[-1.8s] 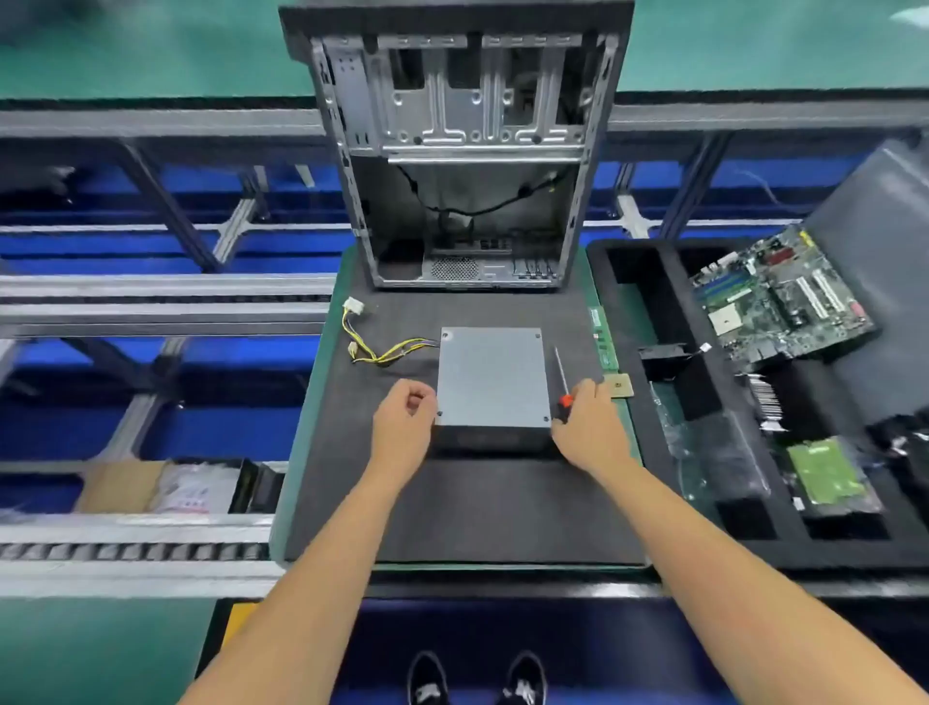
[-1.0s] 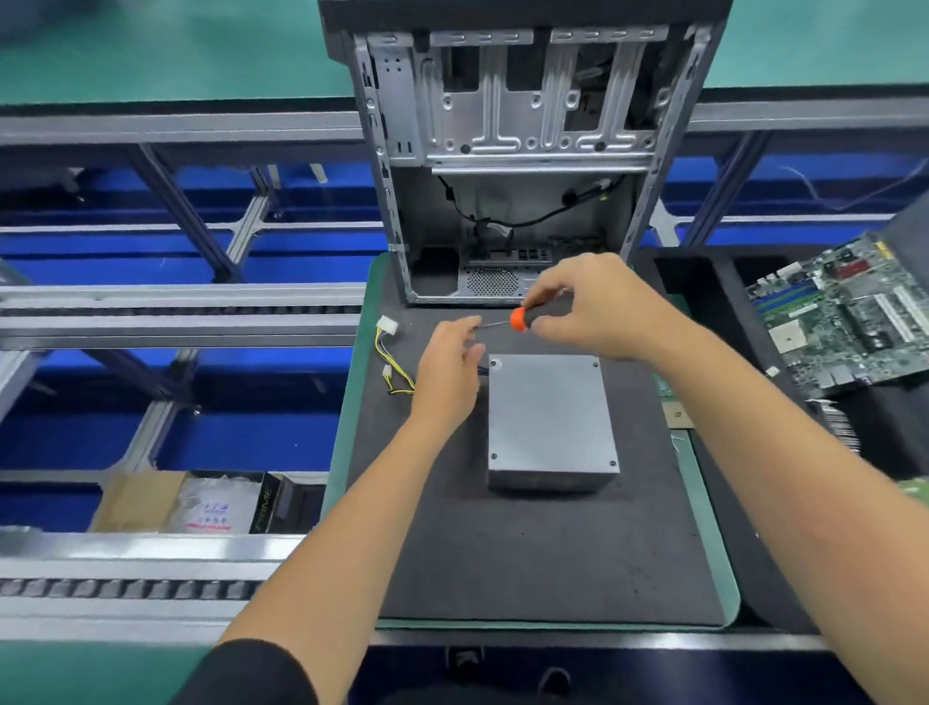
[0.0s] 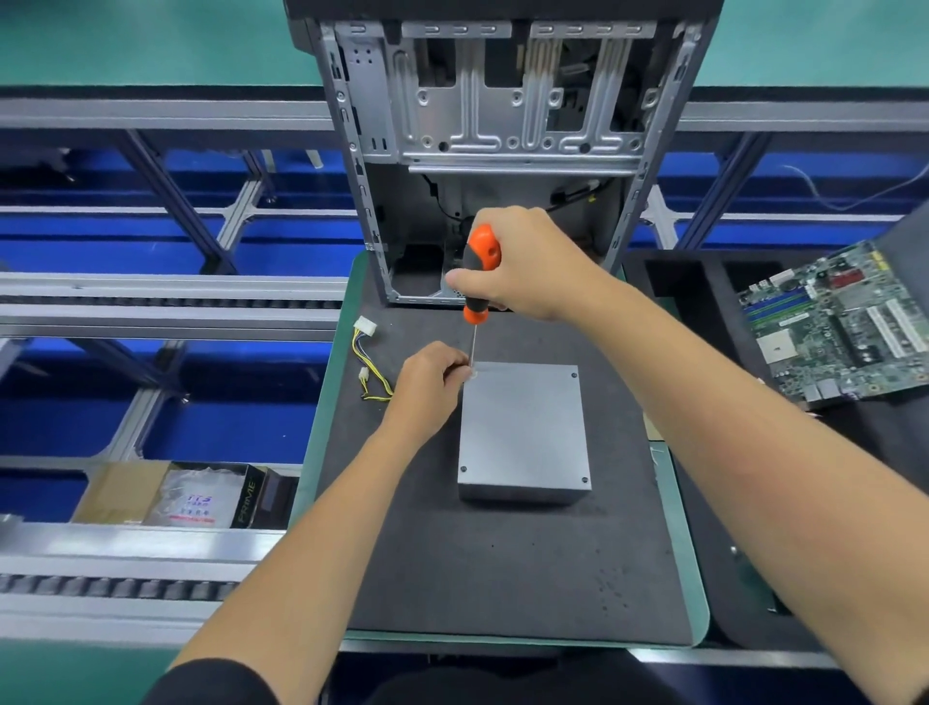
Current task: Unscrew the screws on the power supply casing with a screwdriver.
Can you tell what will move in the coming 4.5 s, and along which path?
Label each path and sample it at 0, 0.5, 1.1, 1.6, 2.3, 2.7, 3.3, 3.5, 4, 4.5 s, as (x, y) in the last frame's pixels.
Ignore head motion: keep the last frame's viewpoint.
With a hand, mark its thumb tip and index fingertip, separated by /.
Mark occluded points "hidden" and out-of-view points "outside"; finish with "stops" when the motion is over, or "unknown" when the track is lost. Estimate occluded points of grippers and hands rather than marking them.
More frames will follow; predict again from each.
right hand: (449, 272)/(482, 266) (427, 266)/(465, 272) (432, 274)/(467, 272) (403, 252)/(471, 273) (448, 276)/(456, 277) (461, 288)/(441, 283) (454, 283)/(469, 276) (445, 265)/(467, 269) (441, 258)/(459, 247) (451, 263)/(482, 268)

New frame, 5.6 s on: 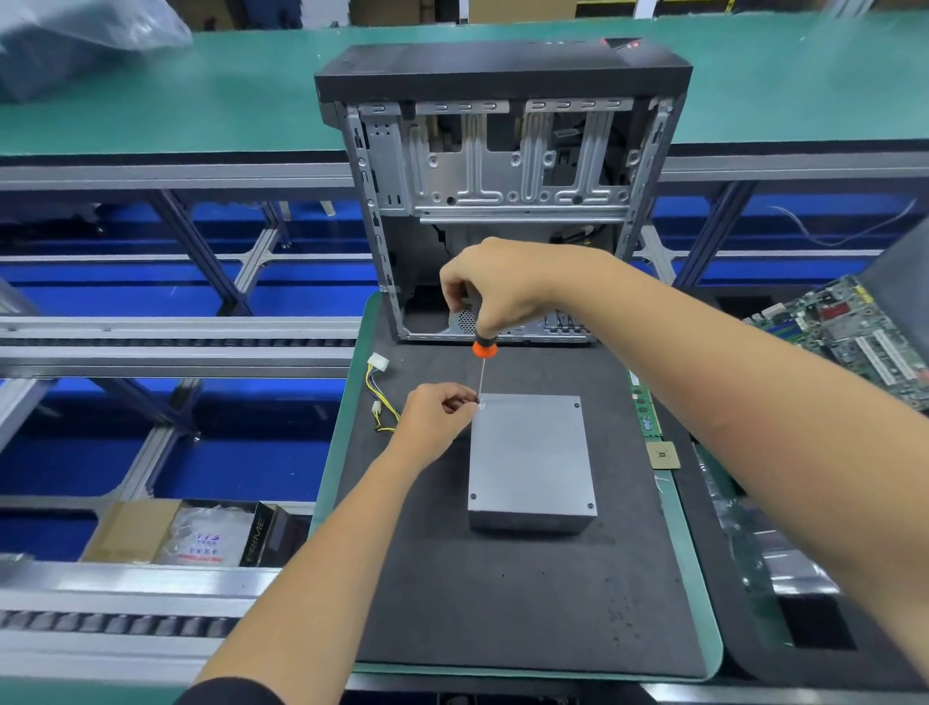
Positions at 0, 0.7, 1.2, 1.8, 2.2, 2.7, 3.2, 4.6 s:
small casing screw: (479, 403) (481, 402) (483, 403) (481, 403) (481, 403) (483, 405) (482, 405) (441, 392)
left hand: (475, 402)/(479, 401) (476, 402)/(476, 399) (478, 401)/(478, 400) (476, 400)/(477, 402) (475, 401)/(477, 402) (474, 402)/(477, 404) (474, 401)/(476, 401) (423, 393)/(420, 387)
right hand: (485, 324)/(468, 314) (443, 325)/(462, 312) (454, 289)/(488, 295) (480, 311)/(470, 297) (464, 308)/(460, 296) (477, 323)/(463, 313) (477, 336)/(470, 316) (487, 291)/(486, 288)

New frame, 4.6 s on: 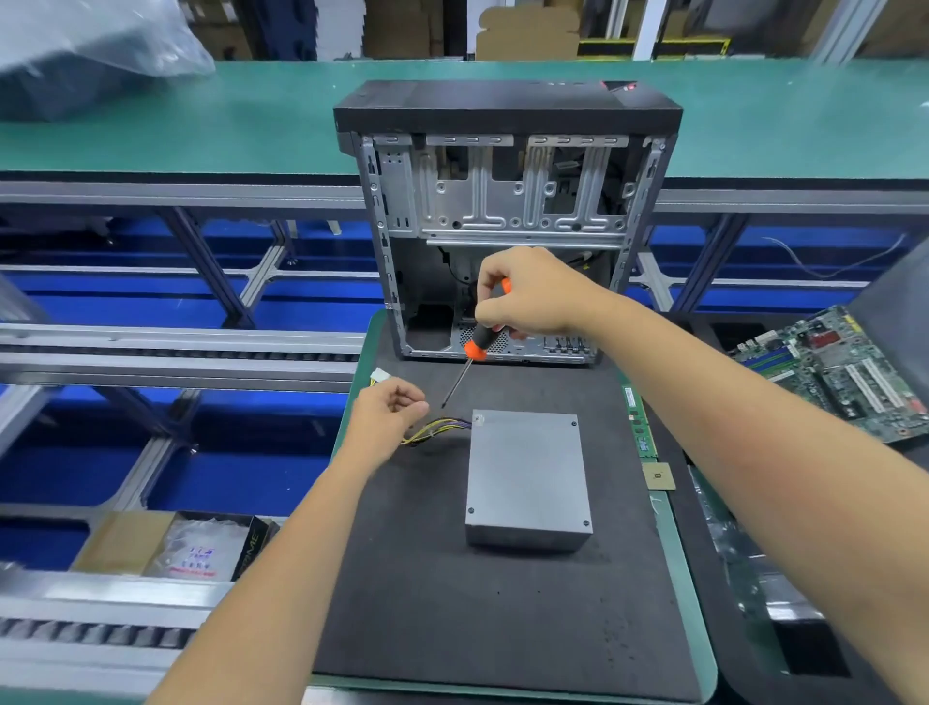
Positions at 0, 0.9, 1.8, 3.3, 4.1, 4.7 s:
orange and black screwdriver: (478, 345) (501, 363) (604, 362) (599, 369) (595, 371) (590, 373)
left hand: (424, 407)/(421, 402) (414, 407)/(422, 410) (571, 417)/(571, 417) (576, 421)/(574, 422) (575, 423)/(573, 423) (567, 421)/(572, 423)
right hand: (489, 311)/(488, 308) (497, 345)/(503, 331) (591, 338)/(609, 330) (597, 354)/(589, 353) (595, 344)/(587, 348) (581, 360)/(586, 343)

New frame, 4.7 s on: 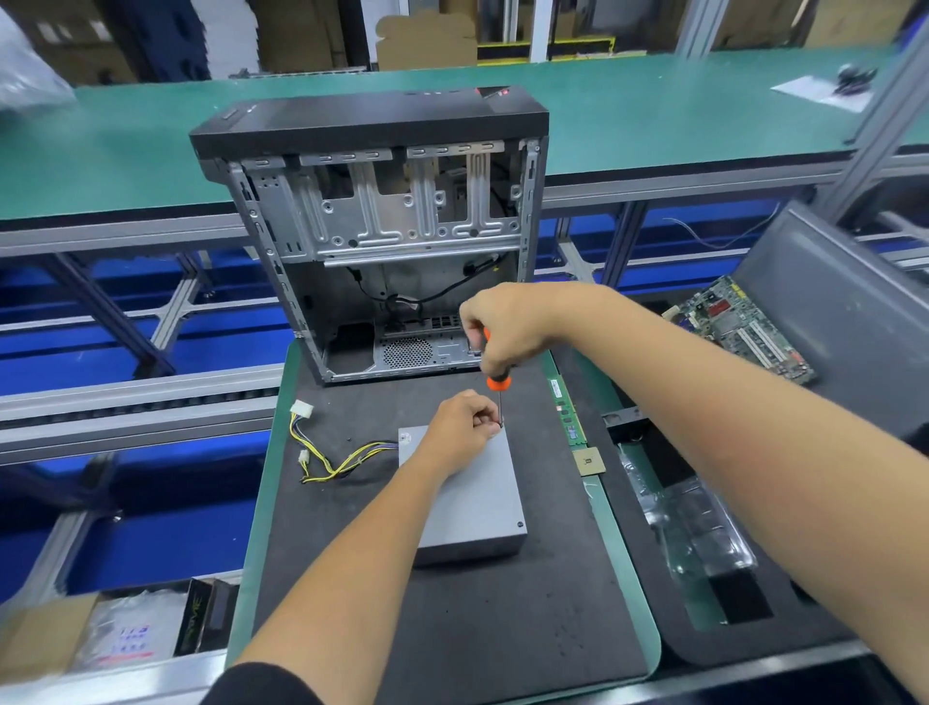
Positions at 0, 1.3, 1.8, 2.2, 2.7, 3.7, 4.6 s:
orange and black screwdriver: (498, 378) (502, 369) (495, 374) (497, 367) (505, 369) (512, 363) (504, 366)
right hand: (486, 367)/(490, 348) (504, 343)/(489, 333) (496, 352)/(478, 340) (489, 339)/(478, 328) (506, 345)/(487, 335) (489, 320)/(513, 326) (513, 346)/(491, 340)

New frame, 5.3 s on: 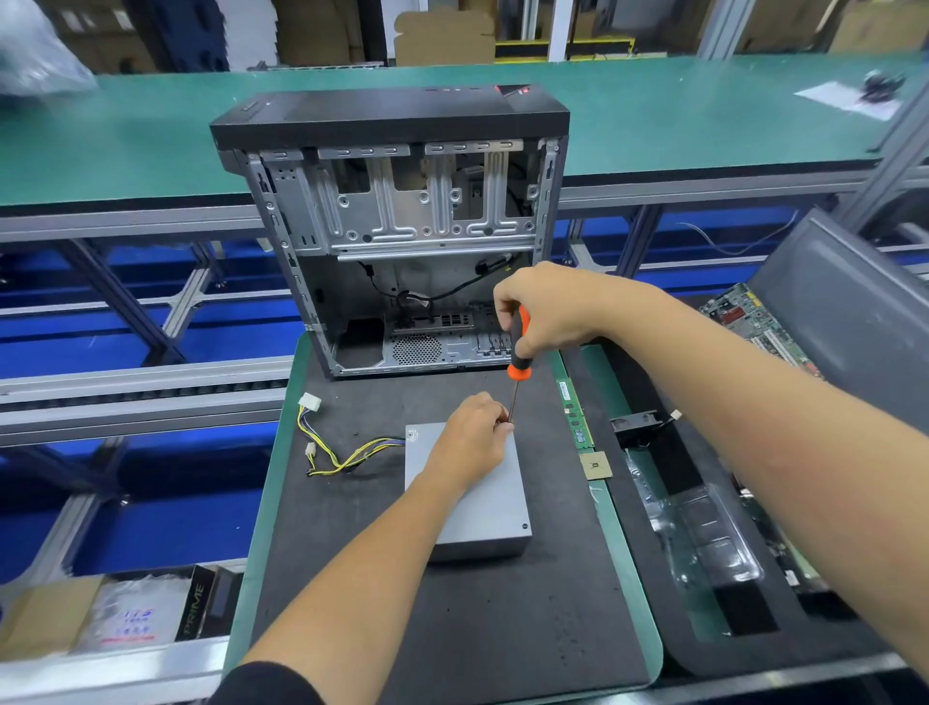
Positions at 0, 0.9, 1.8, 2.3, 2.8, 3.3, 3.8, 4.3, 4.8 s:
orange and black screwdriver: (520, 365) (521, 366) (529, 366) (529, 371) (521, 364) (524, 361) (497, 362) (427, 395) (422, 406)
left hand: (504, 418)/(501, 423) (502, 422)/(506, 423) (503, 424)/(507, 424) (506, 420)/(502, 426) (514, 417)/(500, 420) (512, 417)/(504, 424) (433, 398)/(435, 398) (357, 416)/(351, 422) (332, 418)/(348, 418)
right hand: (519, 347)/(514, 329) (484, 317)/(528, 330) (514, 329)/(528, 335) (521, 340)/(533, 337) (503, 341)/(517, 327) (506, 328)/(523, 323) (516, 356)/(521, 339) (443, 414)/(444, 405) (437, 420)/(423, 410)

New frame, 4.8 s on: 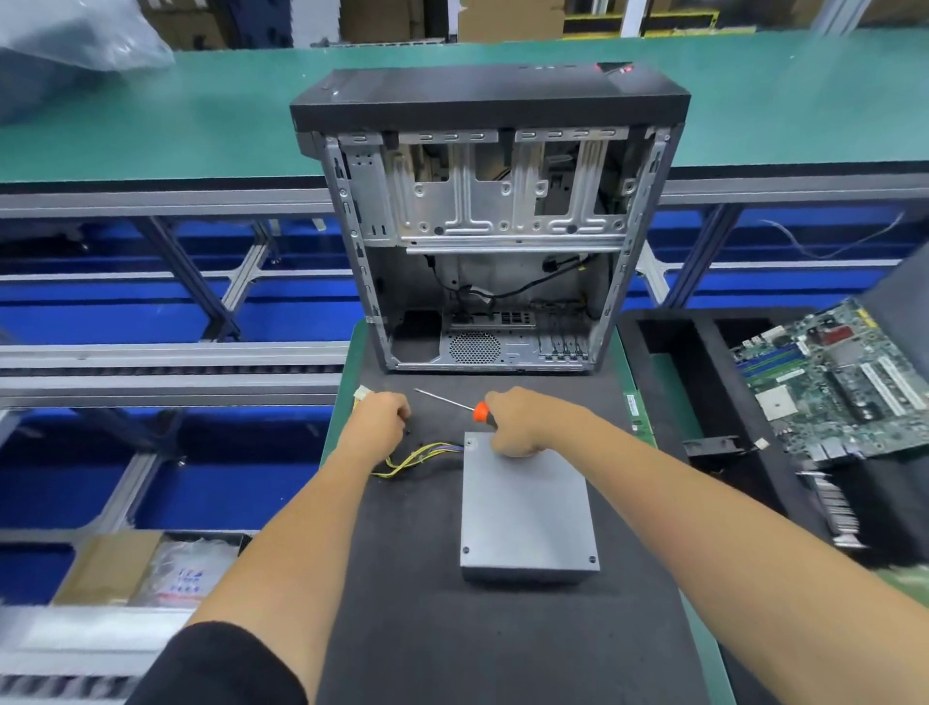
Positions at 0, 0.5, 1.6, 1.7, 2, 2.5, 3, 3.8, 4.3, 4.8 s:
orange and black screwdriver: (483, 413) (484, 413) (484, 413) (488, 405) (492, 403) (497, 402) (487, 420) (469, 510) (468, 514) (464, 517)
left hand: (388, 416)/(404, 416) (392, 421)/(402, 426) (420, 424)/(428, 427) (412, 395)/(423, 401) (415, 386)/(426, 391) (396, 389)/(411, 388) (437, 434)/(442, 429) (465, 549)/(473, 566) (464, 543)/(466, 549) (463, 543)/(467, 557)
right hand: (500, 431)/(483, 416) (502, 431)/(487, 419) (502, 431)/(487, 419) (505, 429)/(496, 419) (508, 428)/(503, 420) (510, 429)/(508, 420) (506, 430)/(498, 409) (450, 494)/(464, 454) (443, 495)/(459, 451) (445, 495)/(457, 458)

